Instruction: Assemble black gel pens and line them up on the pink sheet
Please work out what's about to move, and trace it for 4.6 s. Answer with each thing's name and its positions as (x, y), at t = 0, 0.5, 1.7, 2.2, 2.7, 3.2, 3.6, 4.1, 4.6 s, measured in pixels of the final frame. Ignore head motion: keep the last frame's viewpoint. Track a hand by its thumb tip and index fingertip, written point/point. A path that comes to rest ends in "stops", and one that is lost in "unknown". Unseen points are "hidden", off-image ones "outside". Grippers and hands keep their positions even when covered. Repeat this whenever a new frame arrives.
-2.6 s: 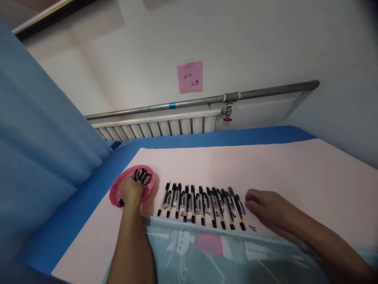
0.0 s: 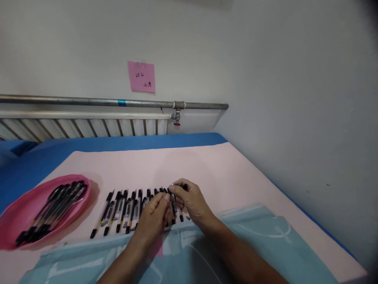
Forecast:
black gel pen with clear barrel: (169, 199) (168, 200) (170, 202) (169, 201) (170, 207) (167, 203) (165, 214) (197, 192) (186, 203)
thin black ink refill: hidden hidden (178, 185) (174, 188) (194, 178) (175, 213) (173, 212) (184, 203) (192, 197)
black pen cap: (185, 187) (187, 186) (195, 179) (189, 184) (187, 185) (185, 185) (184, 185) (202, 172) (188, 180)
left hand: (172, 193)/(173, 202) (171, 193)/(173, 205) (173, 194)/(176, 205) (172, 192)/(174, 202) (176, 200)/(177, 211) (172, 199)/(172, 191) (173, 198)/(170, 187) (163, 190)/(162, 185) (165, 194)/(166, 188)
right hand: (172, 185)/(174, 188) (172, 185)/(171, 187) (182, 178)/(182, 178) (175, 184)/(177, 185) (206, 166)/(208, 169) (172, 186)/(174, 188) (171, 186)/(172, 188) (194, 172)/(197, 174) (183, 183)/(183, 184)

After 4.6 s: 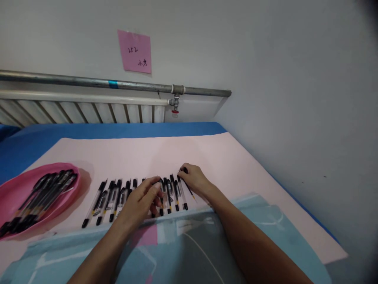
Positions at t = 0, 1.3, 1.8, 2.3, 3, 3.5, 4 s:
thin black ink refill: (188, 187) (186, 193) (182, 193) stops
black pen cap: (185, 170) (189, 181) (188, 179) (191, 182) (187, 180) (183, 185) (183, 185)
left hand: (161, 184)/(161, 178) (164, 189)/(165, 184) (164, 191)/(164, 185) (164, 192)/(164, 186) (165, 194)/(165, 188) (165, 196)/(165, 190) (159, 191)/(159, 185)
right hand: (180, 173)/(179, 174) (184, 186)/(185, 187) (182, 182)/(184, 185) (188, 184)/(187, 186) (190, 183)/(186, 177) (194, 190)/(191, 194) (192, 199)/(189, 201)

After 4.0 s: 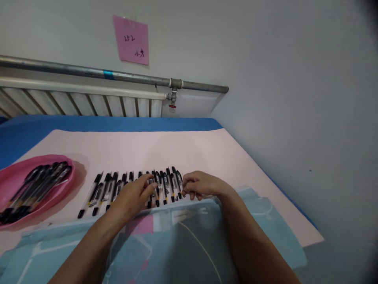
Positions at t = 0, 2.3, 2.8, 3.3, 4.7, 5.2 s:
black gel pen with clear barrel: hidden hidden (158, 171) (166, 182) (164, 185) (164, 184)
left hand: (156, 182)/(155, 177) (46, 173)/(41, 182) (159, 173)/(159, 177) (174, 183)/(174, 177) (167, 181)/(166, 192) (167, 181)/(163, 195)
right hand: (187, 190)/(185, 192) (188, 175)/(187, 179) (174, 165)/(168, 168) (166, 170)/(164, 179) (165, 171)/(167, 174) (165, 173)/(166, 175)

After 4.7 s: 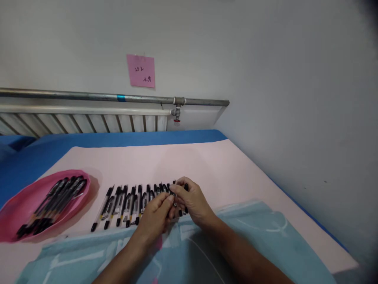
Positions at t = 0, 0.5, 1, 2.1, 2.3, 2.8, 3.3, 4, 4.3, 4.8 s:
black gel pen with clear barrel: (172, 198) (171, 198) (169, 197) (172, 199) (170, 199) (171, 198) (166, 196) (198, 192) (194, 193) (191, 191)
thin black ink refill: hidden hidden hidden hidden hidden (178, 187) (190, 211) (209, 189) (202, 192) (201, 189)
black pen cap: (185, 187) (187, 187) (186, 186) (195, 177) (200, 183) (192, 180) (191, 180) (195, 176) (196, 174) (198, 173)
left hand: (175, 194)/(174, 206) (174, 195)/(171, 209) (173, 194)/(170, 207) (176, 195)/(175, 206) (175, 194)/(175, 203) (177, 196)/(172, 209) (171, 195)/(171, 187) (169, 193)/(170, 191) stops
right hand: (172, 184)/(174, 187) (172, 186)/(174, 188) (171, 185)/(171, 187) (184, 175)/(184, 177) (192, 173)/(193, 173) (180, 178)/(184, 180) (181, 181)/(183, 183) (196, 178)/(200, 180) (188, 179)/(191, 181) (191, 175)/(190, 177)

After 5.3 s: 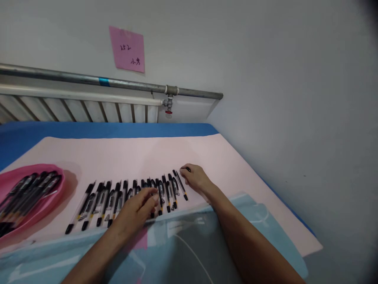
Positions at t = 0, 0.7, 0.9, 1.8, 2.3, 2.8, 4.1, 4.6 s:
black pen cap: (188, 169) (189, 177) (190, 176) (178, 171) (189, 172) (191, 173) (182, 178) (185, 184)
left hand: (159, 195)/(160, 192) (160, 196)/(161, 194) (160, 197)/(161, 194) (159, 199)/(161, 195) (159, 198)/(160, 194) (157, 199)/(158, 193) stops
right hand: (182, 170)/(179, 173) (184, 179)/(179, 180) (186, 179)/(182, 181) (178, 173)/(172, 171) (186, 173)/(181, 172) (191, 176)/(187, 170) (184, 177)/(182, 176) (193, 182)/(189, 183)

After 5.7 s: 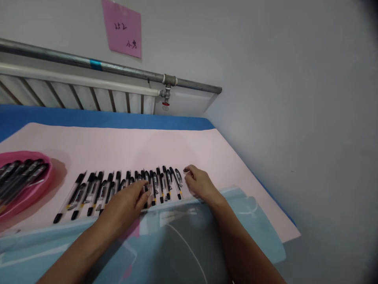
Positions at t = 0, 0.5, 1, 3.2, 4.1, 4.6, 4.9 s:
black gel pen with clear barrel: hidden hidden hidden (169, 183) (195, 170) (191, 171) (189, 175)
black pen cap: hidden hidden hidden hidden (208, 156) (205, 160) (202, 160)
left hand: (147, 191)/(150, 183) (147, 191)/(150, 183) (35, 157)/(40, 153) (168, 186)/(171, 184) (200, 164)/(197, 172) (196, 167)/(192, 173) (193, 168)/(188, 175)
right hand: (188, 175)/(181, 171) (182, 176)/(177, 173) (181, 172)/(179, 172) (174, 168)/(166, 172) (199, 155)/(198, 160) (195, 157)/(197, 162) (192, 160)/(190, 162)

